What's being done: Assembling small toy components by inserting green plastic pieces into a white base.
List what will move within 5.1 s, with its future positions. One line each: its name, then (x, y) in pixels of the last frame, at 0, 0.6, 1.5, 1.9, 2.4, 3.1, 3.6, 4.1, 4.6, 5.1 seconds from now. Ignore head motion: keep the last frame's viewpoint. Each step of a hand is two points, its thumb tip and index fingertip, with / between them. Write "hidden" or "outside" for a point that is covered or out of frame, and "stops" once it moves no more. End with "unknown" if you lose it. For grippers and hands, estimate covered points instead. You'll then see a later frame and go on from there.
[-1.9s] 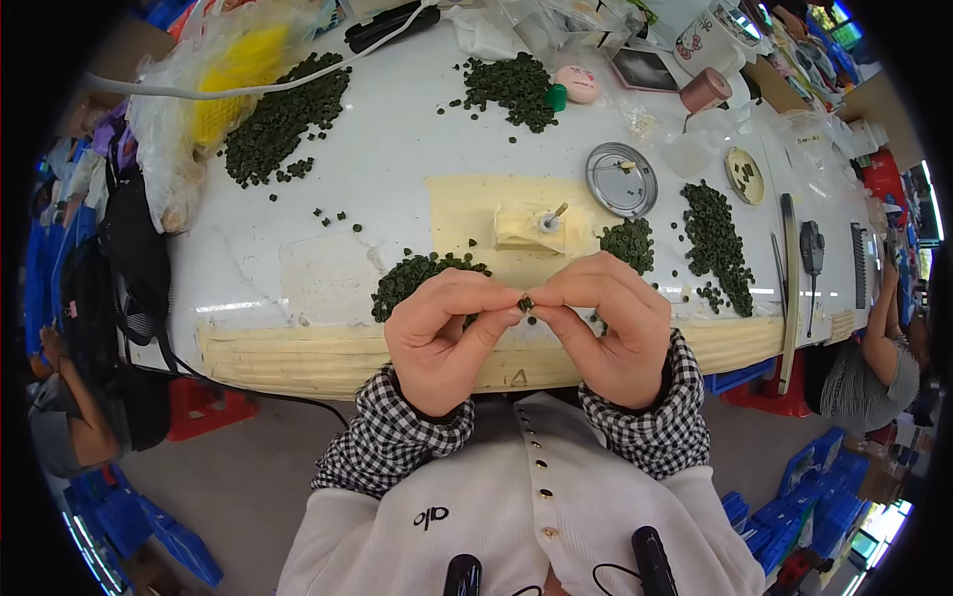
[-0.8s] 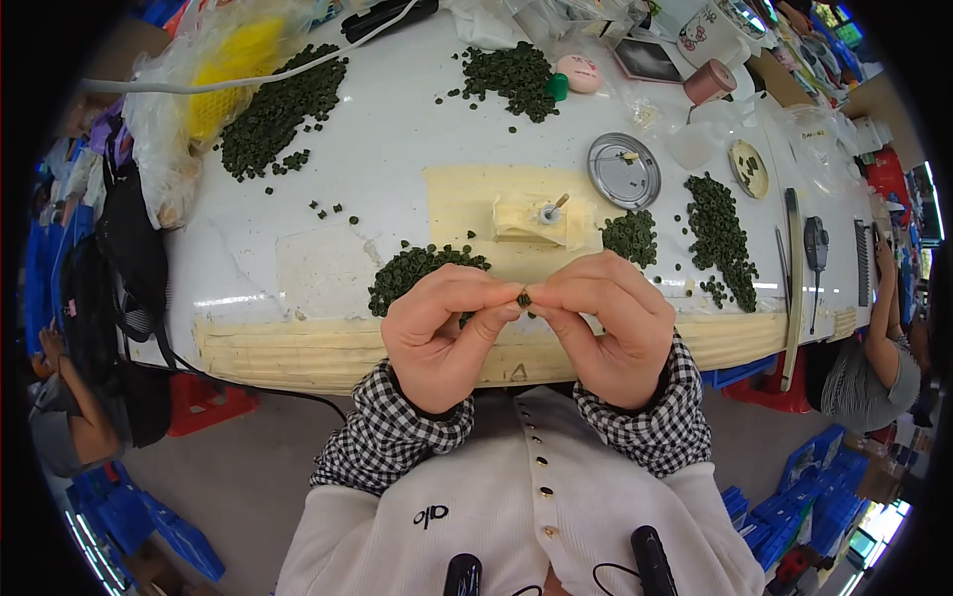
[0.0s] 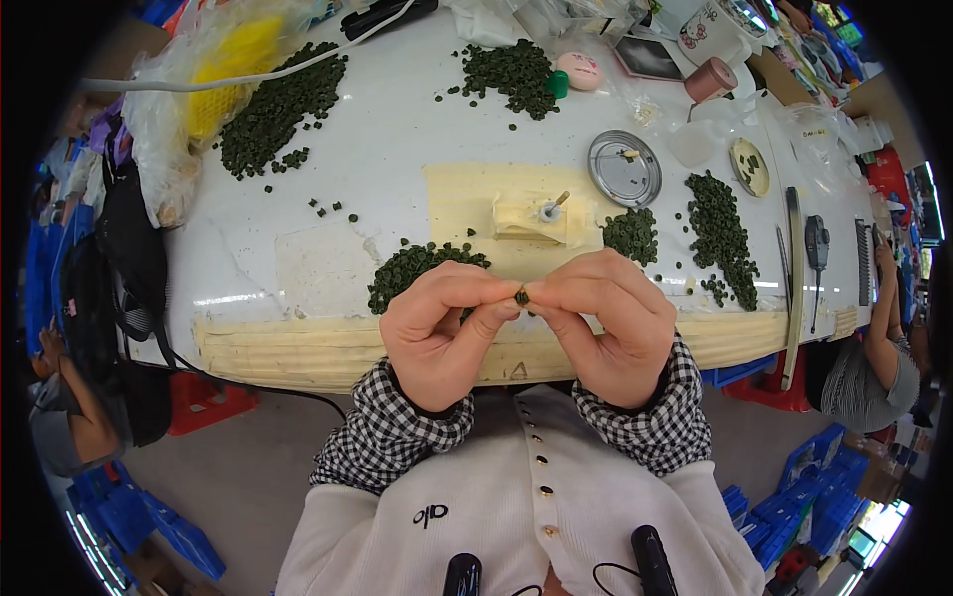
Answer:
small dark green plastic piece: hidden hidden hidden hidden hidden (515, 304) (519, 304) (543, 318) stops
left hand: (509, 308)/(509, 288) (502, 297)/(504, 278) (491, 294)/(497, 281) (487, 298)/(482, 292) (480, 285)/(479, 278) (492, 308)/(513, 291) (497, 308)/(516, 289) (522, 322)/(534, 307) (526, 328)/(536, 315) (529, 326)/(538, 316)
right hand: (540, 304)/(538, 287) (535, 308)/(529, 277) (601, 309)/(603, 298) (585, 312)/(591, 296) (585, 314)/(583, 295) (571, 337)/(559, 309) (576, 335)/(571, 304) (558, 335)/(555, 313) (555, 339)/(550, 316) (554, 338)/(550, 320)

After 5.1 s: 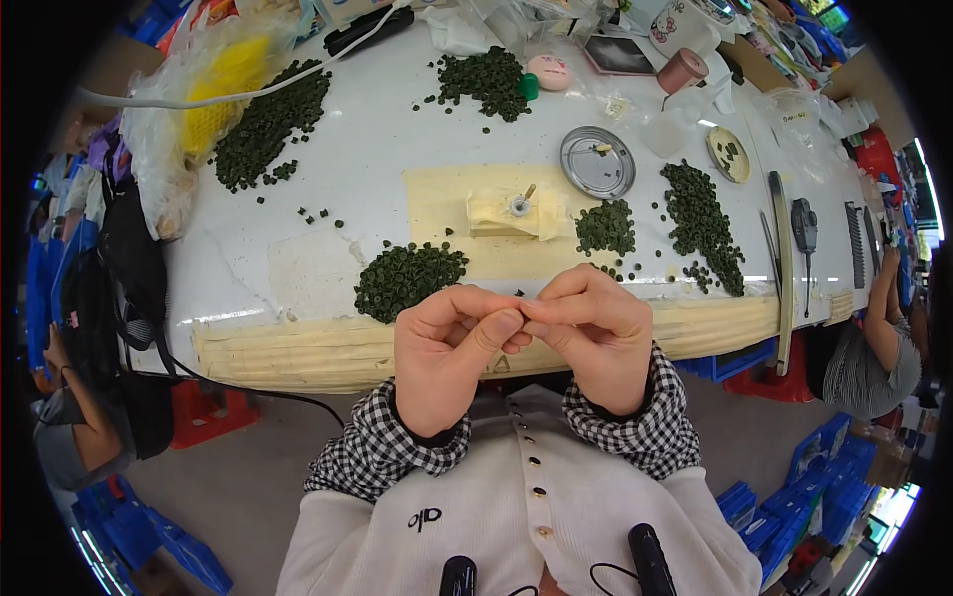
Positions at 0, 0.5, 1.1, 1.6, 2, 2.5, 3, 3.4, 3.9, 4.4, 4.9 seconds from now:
thin glue applicator stick: (529, 192) (529, 192) (529, 192) (529, 192) (529, 192) (529, 192) (529, 192) (527, 191) (512, 252) (510, 253) (517, 196)
small dark green plastic piece: (520, 309) (523, 305) (516, 304) (520, 306) (518, 302) (513, 300) (497, 270) stops
small green plastic cap: hidden (527, 307) (519, 304) (523, 306) (519, 302) (514, 300) (498, 270) stops
left hand: (504, 316)/(513, 307) (508, 320)/(514, 291) (504, 318)/(508, 295) (508, 322)/(513, 291) (506, 319)/(509, 291) (502, 315)/(506, 292) (487, 288)/(485, 262) (481, 283)/(481, 256) (485, 282)/(486, 258) (483, 280)/(485, 260) (476, 276)/(479, 258)
right hand: (531, 328)/(523, 309) (533, 322)/(532, 295) (531, 328)/(525, 301) (540, 328)/(529, 301) (536, 326)/(525, 298) (534, 326)/(520, 298) (572, 232)/(580, 205) (547, 199)/(554, 182) (523, 236)/(530, 222) (529, 236)/(530, 226) (531, 200)/(542, 187)

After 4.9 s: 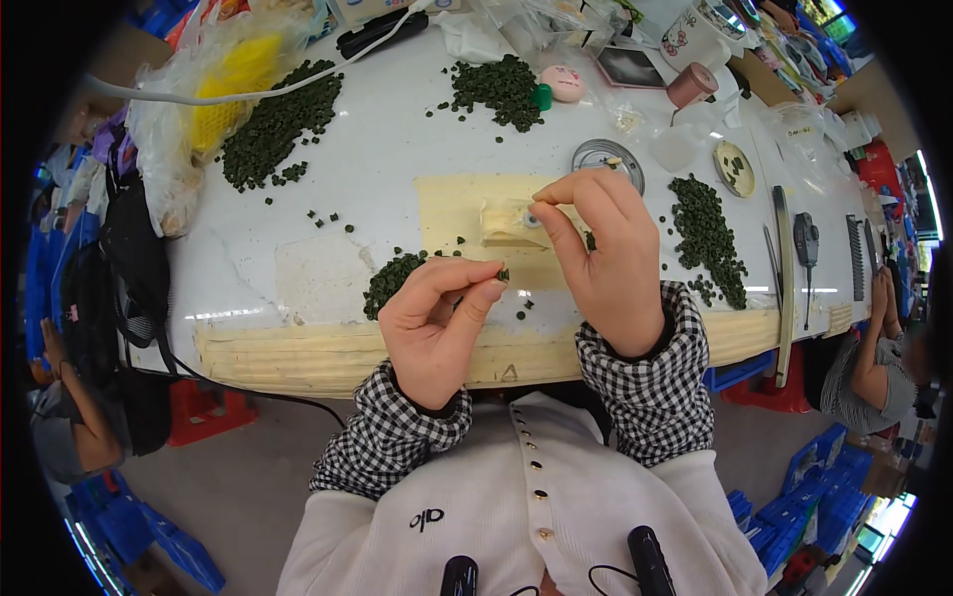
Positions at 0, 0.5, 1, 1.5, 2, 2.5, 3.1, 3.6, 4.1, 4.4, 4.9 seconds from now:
small dark green plastic piece: (503, 276) (511, 285) (518, 295) (518, 296) (515, 293) (513, 287) (511, 299) hidden hidden hidden hidden
small green plastic cap: (505, 276) (513, 285) (519, 295) (519, 296) (516, 293) (514, 287) (511, 299) hidden hidden hidden hidden
left hand: (487, 285)/(492, 267) (498, 300)/(500, 276) (506, 310)/(509, 286) (507, 311)/(512, 284) (506, 308)/(506, 282) (505, 303)/(507, 279) (503, 309)/(508, 294) (458, 278)/(461, 264) outside outside outside
right hand: (545, 211)/(556, 199) (532, 296)/(534, 274) (531, 301)/(534, 285) (534, 301)/(532, 286) (534, 308)/(528, 283) (529, 321)/(522, 285) (565, 287)/(565, 259) (566, 295)/(564, 268) (554, 306)/(551, 282) (543, 324)/(544, 296) (538, 340)/(540, 307)

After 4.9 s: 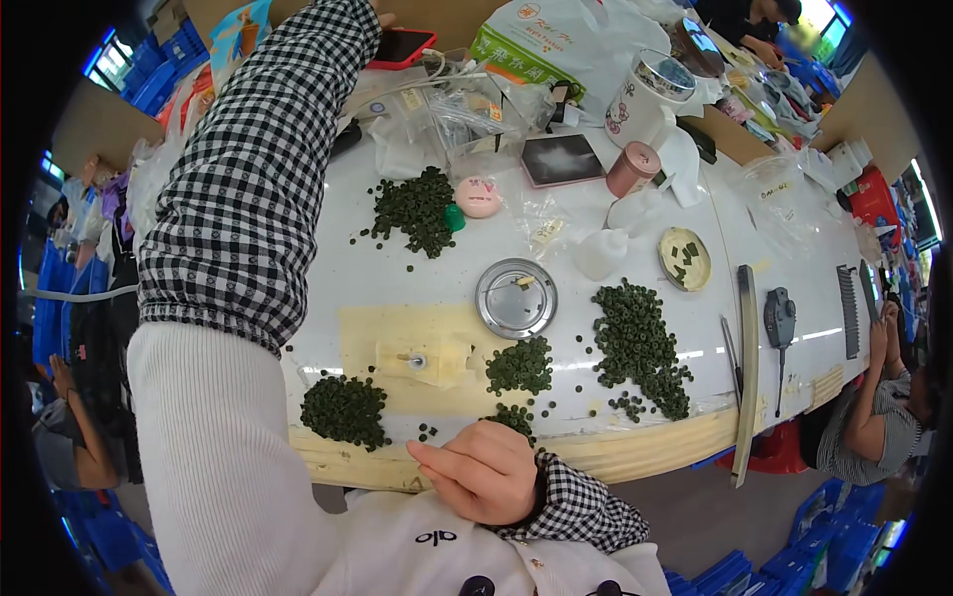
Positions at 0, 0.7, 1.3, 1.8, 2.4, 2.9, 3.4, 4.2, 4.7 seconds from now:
left hand: (383, 38)/(394, 17) (334, 43)/(371, 29) (360, 46)/(405, 35) (360, 49)/(406, 35) (359, 49)/(406, 34) outside unknown
right hand: (429, 463)/(417, 443) (431, 457)/(414, 444) (433, 458)/(417, 444) (428, 465)/(413, 448) (432, 461)/(417, 446) (430, 464)/(417, 445) (432, 459)/(414, 448) (433, 453)/(420, 438) (446, 435)/(433, 416)

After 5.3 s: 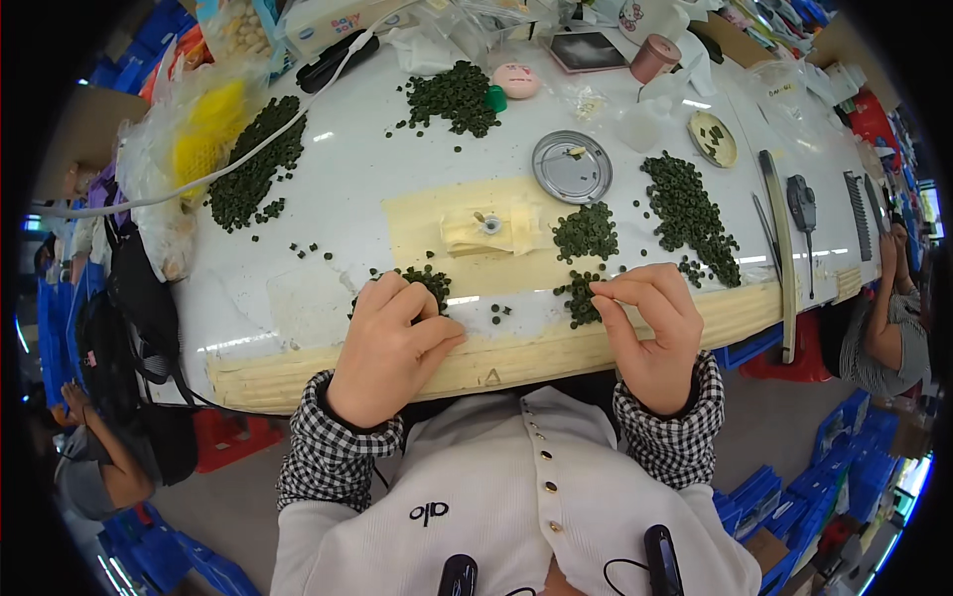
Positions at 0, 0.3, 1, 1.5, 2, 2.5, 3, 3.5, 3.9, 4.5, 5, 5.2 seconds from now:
small green plastic cap: hidden hidden hidden (514, 305) (518, 305) (501, 309) (500, 308) (485, 292) stops
left hand: (451, 342)/(449, 333) (444, 324)/(447, 316) (474, 304)/(488, 288) (465, 310)/(476, 289) (474, 314)/(481, 291) (477, 321)/(479, 303) (477, 321)/(478, 306) (468, 310)/(471, 289) (470, 304)/(470, 283) (471, 305)/(475, 281) (474, 305)/(477, 291) (474, 304)/(477, 283)
right hand: (604, 301)/(606, 286) (572, 309)/(573, 297) (541, 309)/(536, 289) (521, 322)/(502, 289) (519, 326)/(507, 286) (507, 324)/(496, 292) (504, 326)/(496, 289) (505, 321)/(485, 276) (505, 322)/(490, 281) (509, 320)/(495, 279) (507, 329)/(491, 288) (511, 329)/(496, 281)

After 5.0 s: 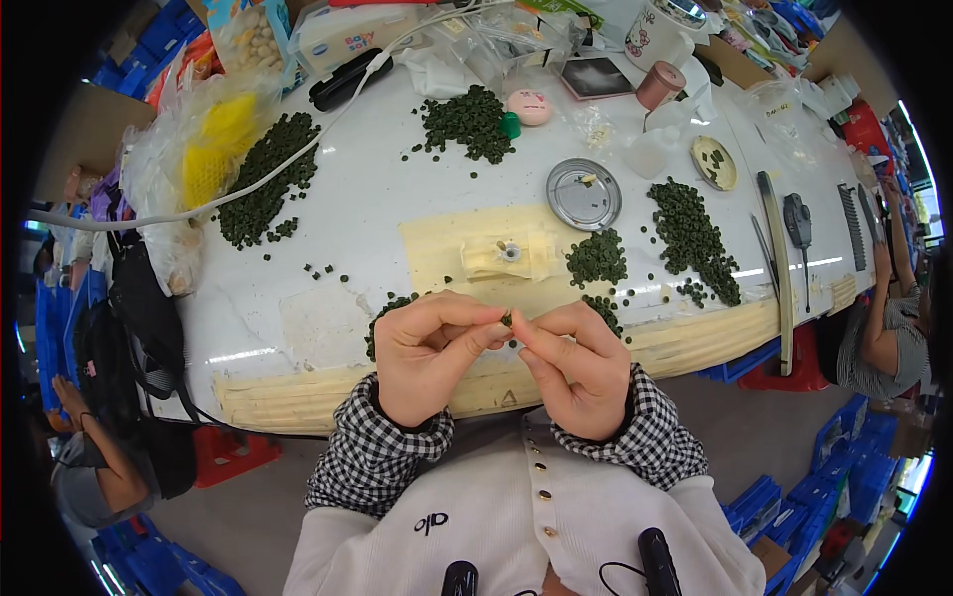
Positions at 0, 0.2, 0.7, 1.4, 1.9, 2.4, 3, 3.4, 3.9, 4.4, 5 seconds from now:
small dark green plastic piece: (506, 319) (506, 313) (492, 297) (488, 289) (484, 292) (481, 292) (490, 292) (490, 287) (487, 291) (484, 295) (500, 306)
small green plastic cap: (508, 319) (508, 313) (493, 297) (491, 289) (487, 292) (483, 292) (493, 292) (493, 287) (490, 291) (487, 295) (502, 306)
left hand: (492, 330)/(496, 317) (493, 329)/(496, 309) (481, 315)/(479, 291) (475, 304)/(474, 285) (470, 305)/(472, 287) (468, 304)/(469, 289) (477, 306)/(479, 289) (479, 300)/(479, 284) unknown

